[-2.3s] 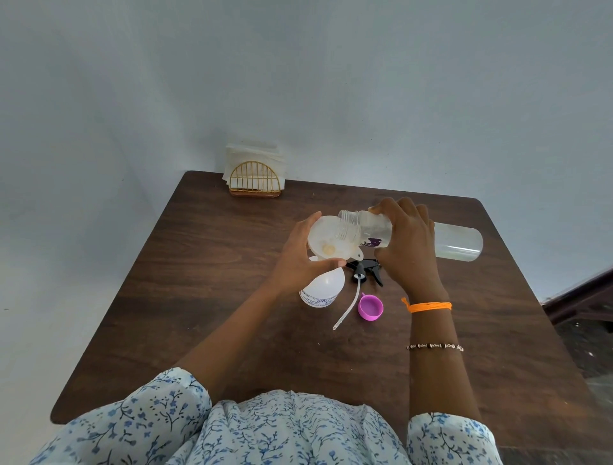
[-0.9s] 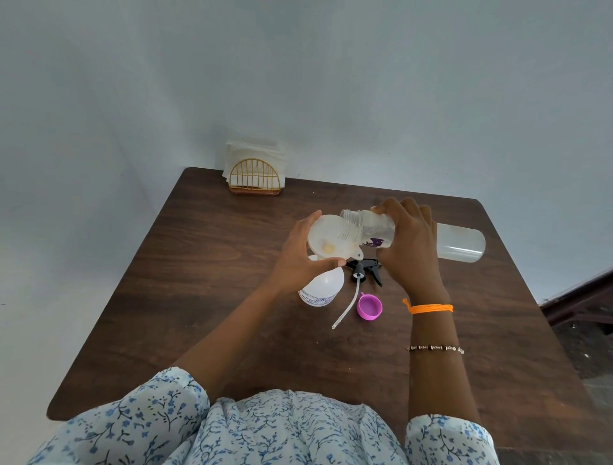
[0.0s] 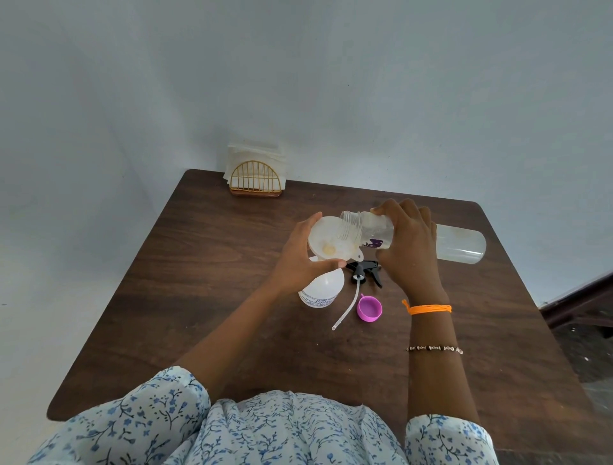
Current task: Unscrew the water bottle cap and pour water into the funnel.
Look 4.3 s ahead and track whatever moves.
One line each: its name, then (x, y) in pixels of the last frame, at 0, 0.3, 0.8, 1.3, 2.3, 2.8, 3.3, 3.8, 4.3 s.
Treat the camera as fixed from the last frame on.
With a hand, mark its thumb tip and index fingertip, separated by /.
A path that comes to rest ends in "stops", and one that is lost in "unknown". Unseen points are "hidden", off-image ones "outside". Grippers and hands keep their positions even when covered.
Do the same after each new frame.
clear water bottle: (414, 237) (413, 236) (414, 237) (415, 237) (401, 165) (385, 116) (372, 114) (370, 126) (364, 127)
purple bottle cap: (369, 309) (369, 309) (369, 309) (369, 309) (369, 309) (369, 309) (369, 309) (369, 309) (379, 291)
left hand: (344, 260)/(320, 213) (344, 260)/(320, 212) (344, 260)/(321, 212) (344, 259)/(320, 211) (347, 253)/(321, 206) (368, 199)/(348, 155) (363, 183)/(347, 151) (364, 194)/(347, 163) (361, 196)/(344, 167)
right hand: (376, 248)/(376, 214) (372, 247)/(375, 213) (372, 248)/(375, 214) (378, 249)/(376, 215) (386, 161)/(413, 138) (387, 85)/(402, 73) (407, 144)/(401, 144) (356, 300)/(373, 290) (374, 289)/(384, 280)

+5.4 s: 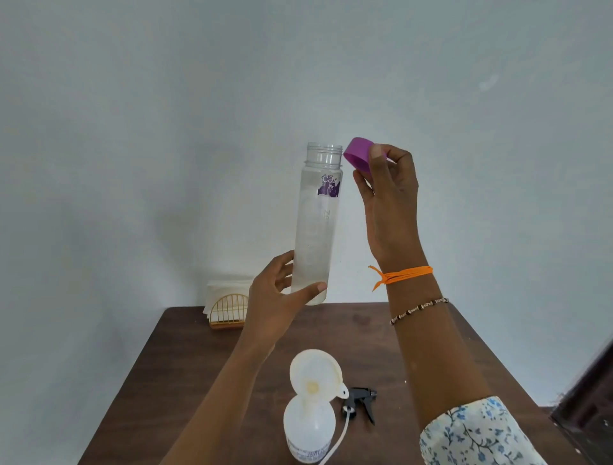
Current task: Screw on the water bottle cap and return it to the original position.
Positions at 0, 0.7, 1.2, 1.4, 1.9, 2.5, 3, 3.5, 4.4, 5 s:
clear water bottle: (317, 223) (323, 212) (318, 212) (321, 211) (319, 220) (313, 218) (315, 218) (320, 221) stops
purple bottle cap: (363, 155) (332, 124) (328, 125) (331, 120) (334, 135) (320, 134) (320, 133) (329, 139) stops
left hand: (326, 280)/(298, 247) (332, 271)/(308, 236) (320, 274)/(308, 237) (323, 274)/(315, 238) (321, 276)/(309, 240) (317, 278)/(302, 241) (323, 274)/(306, 238) (324, 279)/(308, 242) stops
right hand: (372, 151)/(370, 153) (340, 125)/(333, 119) (343, 128)/(333, 117) (328, 128)/(328, 115) (325, 143)/(331, 127) (330, 132)/(336, 117) (337, 124)/(343, 114) (330, 140)/(346, 119) (324, 141)/(348, 118) (328, 131)/(344, 117)

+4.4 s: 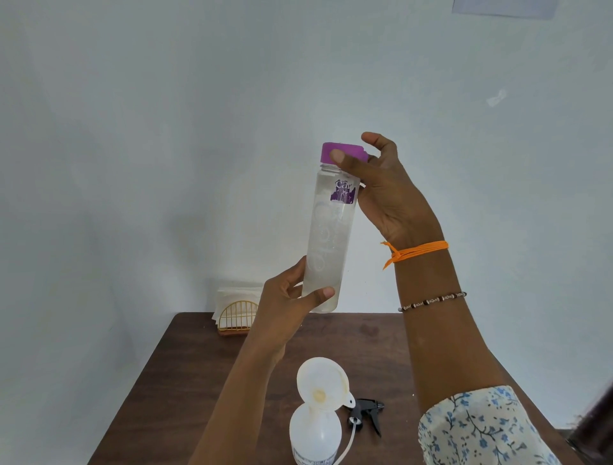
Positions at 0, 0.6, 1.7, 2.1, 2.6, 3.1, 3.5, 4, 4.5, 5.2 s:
clear water bottle: (329, 232) (329, 232) (330, 231) (331, 233) (333, 233) (331, 233) (329, 236) (336, 243) (340, 236) (331, 244)
purple bottle cap: (343, 154) (339, 154) (338, 153) (341, 154) (342, 156) (342, 156) (344, 160) (354, 162) (361, 159) (349, 179)
left hand: (333, 286)/(318, 249) (333, 291)/(319, 252) (336, 288)/(320, 252) (335, 289)/(320, 252) (337, 291)/(323, 253) (336, 290)/(323, 252) (334, 294)/(323, 255) (331, 299)/(329, 265) (344, 290)/(330, 255) (330, 288)/(317, 260)
right hand: (335, 154)/(358, 133) (339, 145)/(355, 131) (345, 143)/(355, 128) (338, 154)/(357, 134) (347, 147)/(358, 134) (346, 150)/(357, 137) (334, 162)/(337, 142) (334, 160)/(331, 149) (339, 154)/(340, 143) (314, 237)/(324, 219)

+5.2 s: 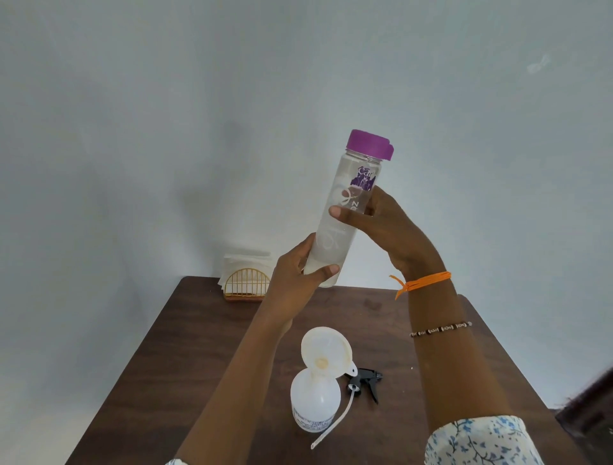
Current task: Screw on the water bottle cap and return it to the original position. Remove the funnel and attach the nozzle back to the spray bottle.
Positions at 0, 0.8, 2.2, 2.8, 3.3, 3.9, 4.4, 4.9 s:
clear water bottle: (345, 214) (319, 264) (294, 268) stops
purple bottle cap: (369, 145) (327, 233) (296, 240) stops
white plastic funnel: (327, 353) (327, 353) (327, 353) (327, 353) (328, 353) (351, 332) (329, 296) (320, 290)
left hand: (341, 259)/(329, 229) (302, 281)/(299, 274) (292, 290)/(294, 284) (294, 338)/(305, 328) (326, 379)/(325, 354) (323, 372)/(323, 357) (305, 324)/(307, 320) (307, 315)/(308, 312)
right hand: (329, 205)/(339, 187) (307, 266)/(320, 252) (295, 273)/(309, 262) (339, 311)/(337, 306) (344, 354)/(344, 346) (366, 341)/(360, 336) (342, 303)/(343, 297) (333, 293)/(331, 288)

